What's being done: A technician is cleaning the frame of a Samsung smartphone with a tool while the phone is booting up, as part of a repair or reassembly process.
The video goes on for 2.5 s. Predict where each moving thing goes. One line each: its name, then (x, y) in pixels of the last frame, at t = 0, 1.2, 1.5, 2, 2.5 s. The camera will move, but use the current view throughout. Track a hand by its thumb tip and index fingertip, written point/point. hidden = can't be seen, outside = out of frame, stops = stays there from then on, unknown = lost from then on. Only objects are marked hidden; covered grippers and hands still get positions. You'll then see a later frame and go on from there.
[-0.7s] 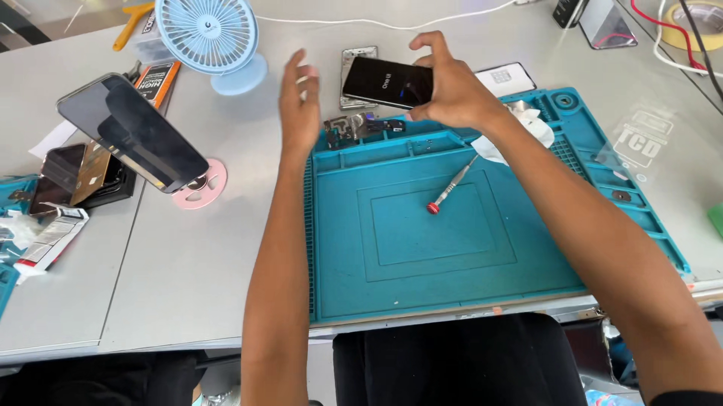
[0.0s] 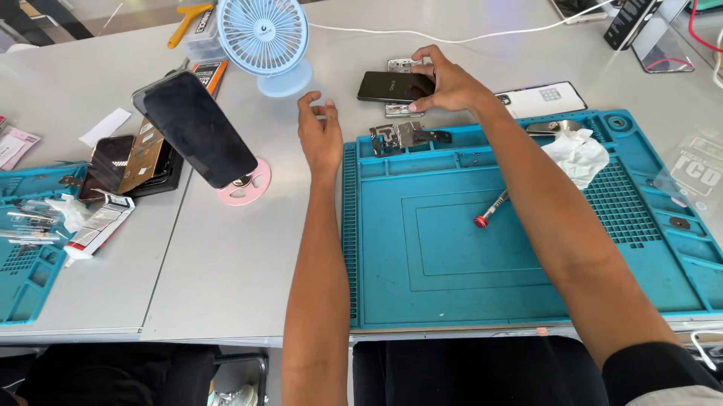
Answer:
left hand: (326, 103)/(319, 95) (314, 121)/(318, 108) (305, 134)/(309, 126) (312, 128)/(315, 111) (315, 110)/(320, 105)
right hand: (412, 110)/(414, 63) (572, 101)/(566, 93) (573, 99)/(563, 95) (620, 103)/(602, 81) (620, 96)/(616, 74)

